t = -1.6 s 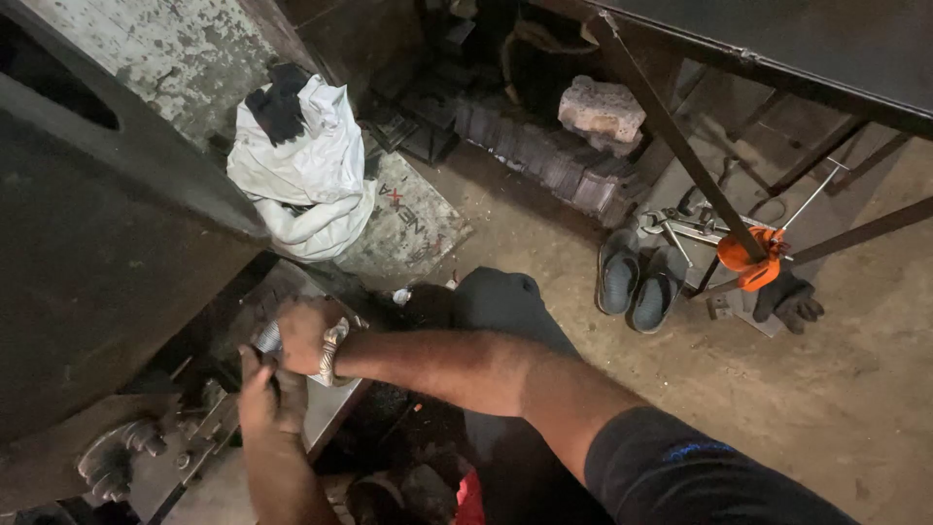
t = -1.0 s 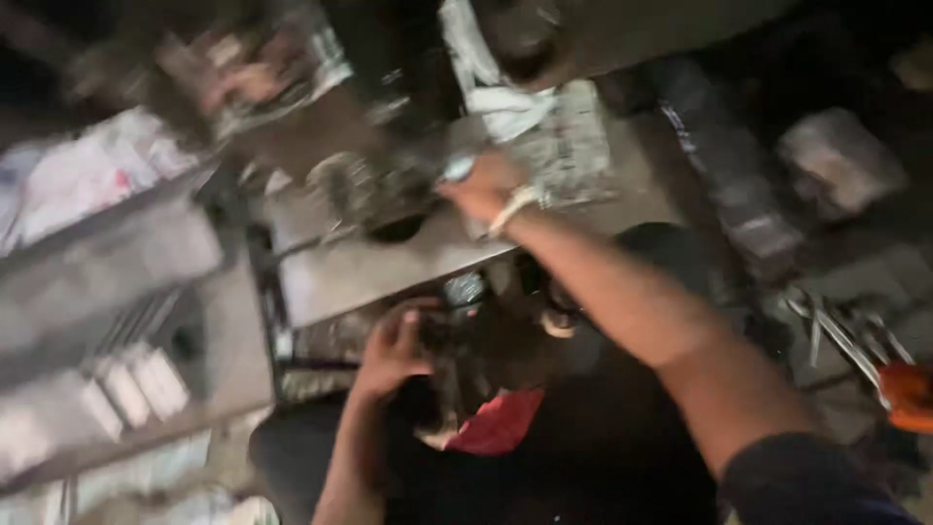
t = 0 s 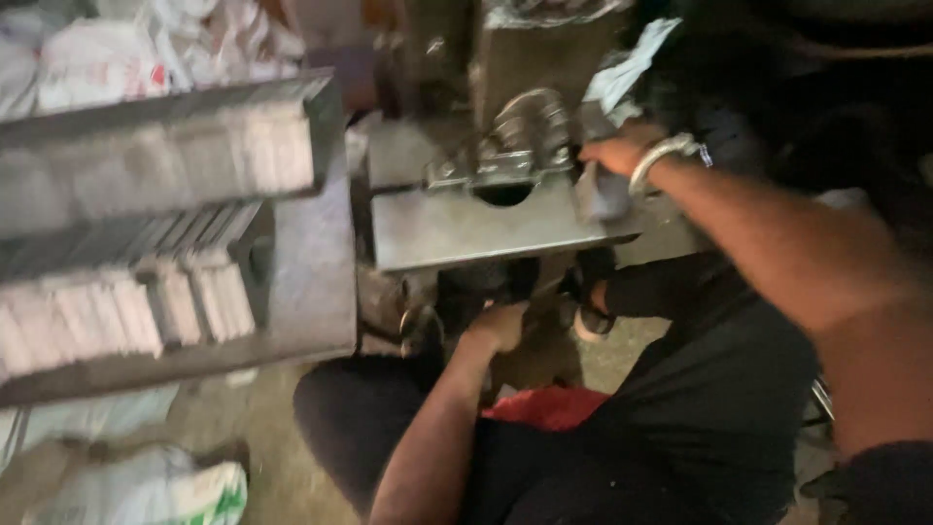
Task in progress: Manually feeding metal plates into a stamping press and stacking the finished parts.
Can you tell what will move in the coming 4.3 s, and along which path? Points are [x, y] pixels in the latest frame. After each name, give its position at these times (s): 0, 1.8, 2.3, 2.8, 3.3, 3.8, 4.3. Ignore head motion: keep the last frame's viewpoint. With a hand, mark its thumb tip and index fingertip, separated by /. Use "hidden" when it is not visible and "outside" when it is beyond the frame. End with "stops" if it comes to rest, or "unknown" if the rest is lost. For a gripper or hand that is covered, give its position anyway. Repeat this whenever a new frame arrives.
left hand: [519, 326]/[530, 312] [567, 408]/[581, 387] [576, 338]/[575, 317] [413, 264]/[413, 233] [230, 268]/[197, 257] [250, 270]/[181, 266] [266, 278]/[206, 265]

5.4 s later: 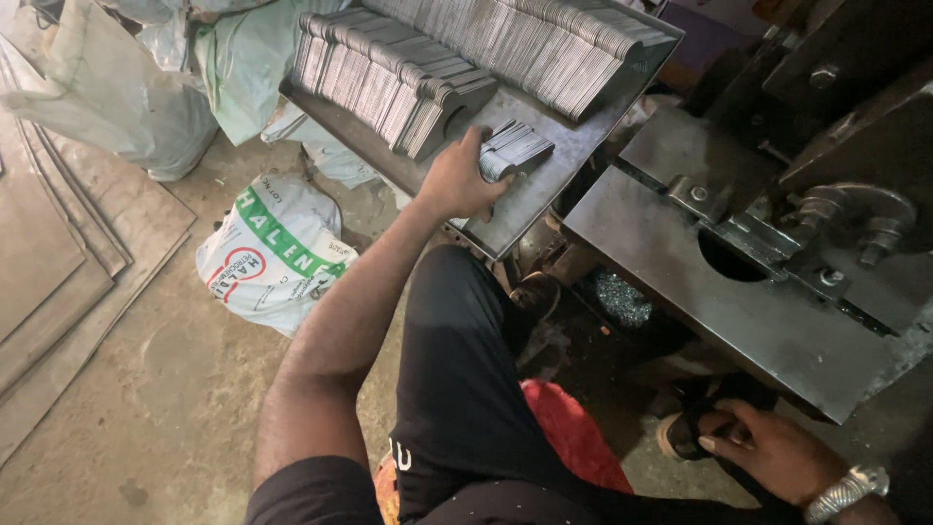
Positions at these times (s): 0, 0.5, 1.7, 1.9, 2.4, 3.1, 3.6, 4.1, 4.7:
small stack of notched metal blanks: [506, 156] [511, 156] [592, 163] [599, 171] [615, 182] [623, 185] [630, 174] [650, 196] [661, 191]
left hand: [510, 182]/[486, 132] [511, 175]/[494, 131] [626, 203]/[662, 169] [651, 236]/[677, 173] [692, 263]/[707, 182] [641, 228]/[623, 199] [618, 238]/[618, 201] [662, 227]/[642, 210] [674, 233]/[652, 216]
right hand: [707, 439]/[721, 417] [704, 437]/[719, 411] [730, 478]/[740, 422] [732, 473]/[744, 420] [721, 459]/[737, 419] [720, 455]/[739, 422] [655, 303]/[671, 279] [639, 261]/[672, 244] [610, 264]/[673, 239]

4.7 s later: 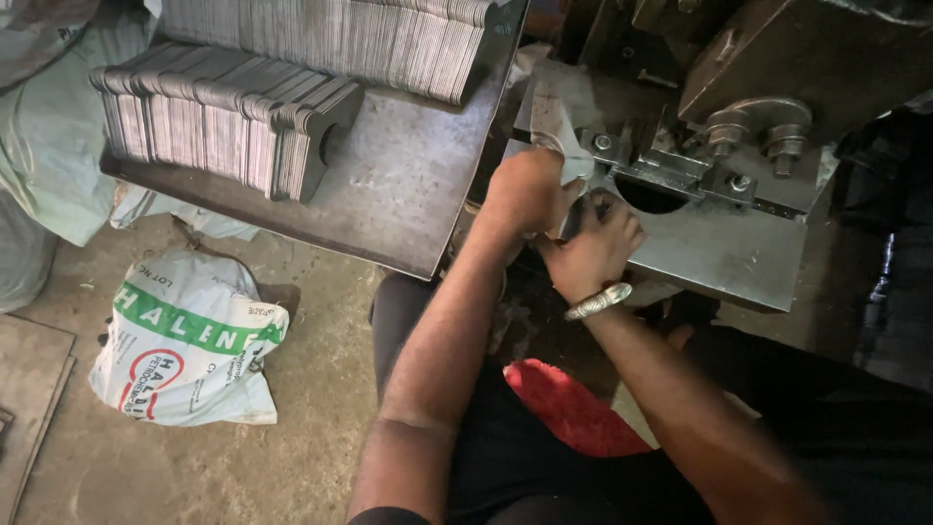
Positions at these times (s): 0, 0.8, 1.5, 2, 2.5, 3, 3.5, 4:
small stack of notched metal blanks: [554, 146] [550, 147] [553, 165] stops
notched metal plate: hidden hidden [687, 228] [674, 224] [677, 224] [669, 272] [663, 235] [658, 236]
left hand: [581, 186]/[555, 175] [559, 199]/[549, 168] [667, 288]/[678, 254] [662, 279]/[670, 246] [663, 277]/[670, 244] [668, 284]/[662, 248] [552, 207]/[547, 172] [574, 212]/[577, 180]
right hand: [533, 236]/[582, 191] [698, 272]/[721, 227] [742, 259]/[764, 228] [740, 260]/[758, 229] [710, 260]/[704, 220] [677, 280]/[672, 261] [677, 216]/[661, 229] [672, 217]/[657, 229]

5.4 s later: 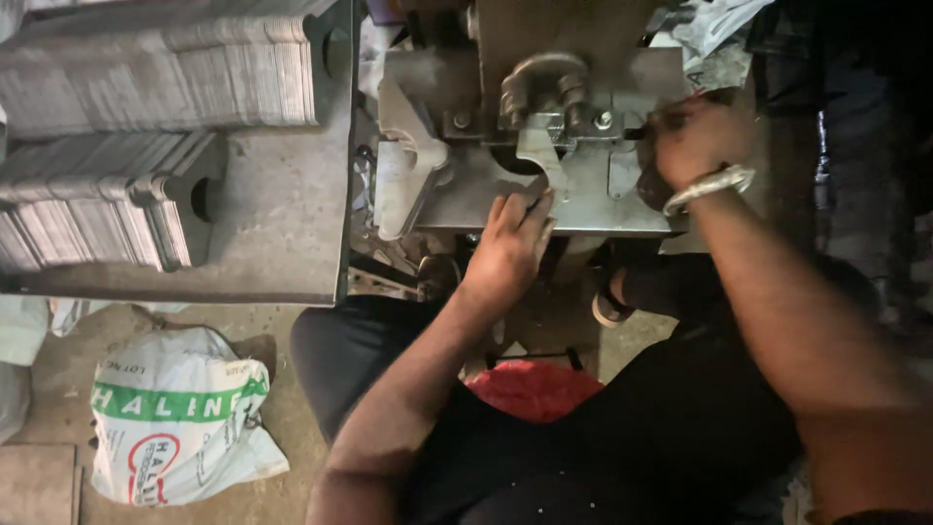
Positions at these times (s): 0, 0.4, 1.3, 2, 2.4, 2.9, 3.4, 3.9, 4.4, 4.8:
notched metal plate: [545, 168] [544, 171] [539, 184] [596, 198] [659, 148] [657, 133] stops
notched metal plate: hidden hidden hidden [559, 182] [543, 171] [549, 176] [541, 207] [549, 178] [546, 182] [554, 173]
notched metal plate: hidden hidden hidden hidden hidden hidden hidden hidden [428, 189] [494, 220]
left hand: [553, 228]/[551, 194] [553, 228]/[554, 197] [420, 200]/[407, 164] [555, 237]/[557, 200] [544, 233]/[542, 205] [555, 232]/[551, 193] [517, 230]/[503, 192] [411, 203]/[402, 160] [424, 261]/[420, 205] [495, 276]/[500, 237]
right hand: [655, 124]/[671, 120] [600, 192]/[588, 152] [555, 165]/[545, 179] [618, 187]/[610, 182] [691, 138]/[689, 132] [679, 133]/[684, 116] [569, 229]/[556, 213] [556, 156]/[548, 172] [555, 162]/[545, 178] [562, 168]/[554, 177]

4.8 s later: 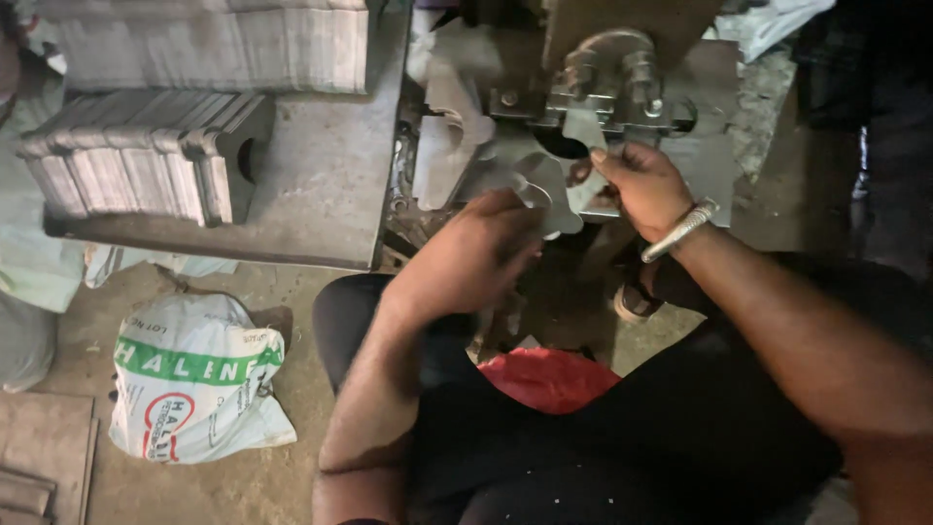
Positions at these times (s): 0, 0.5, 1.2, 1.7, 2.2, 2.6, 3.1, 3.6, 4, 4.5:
notched metal plate: [593, 160] [712, 139] [704, 129] stops
notched metal plate: [539, 197] [580, 193] [560, 207] [587, 184] [594, 186] [587, 178] [586, 160] [584, 211] [581, 174] [587, 178]
left hand: [535, 254]/[543, 215] [563, 247]/[566, 214] [556, 239]/[546, 208] [502, 193]/[497, 164] [521, 232]/[511, 222] [554, 244]/[527, 209] [579, 234]/[580, 183] [515, 201]/[494, 158] [463, 193]/[453, 150] [460, 173]/[459, 141]
right hand: [602, 156]/[592, 166] [741, 117]/[739, 117] [575, 259]/[564, 222] [602, 173]/[589, 183] [609, 175]/[597, 185] [601, 160]/[592, 170] [612, 168]/[607, 158] [602, 207]/[595, 215] [597, 154]/[584, 170] [600, 160]/[589, 172]

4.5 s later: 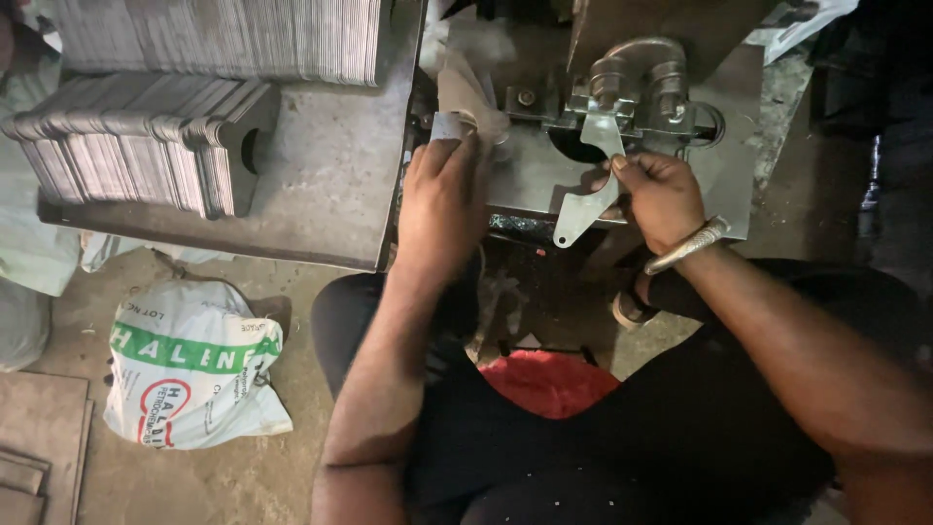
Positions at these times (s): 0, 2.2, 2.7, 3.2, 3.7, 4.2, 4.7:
notched metal plate: [602, 178] hidden hidden hidden [713, 167] [716, 142] [736, 129]
left hand: [474, 169]/[474, 137] [503, 159]/[500, 133] [518, 183]/[518, 161] [524, 207]/[522, 176] [606, 215]/[618, 177] [605, 213]/[613, 176] [600, 212]/[608, 175]

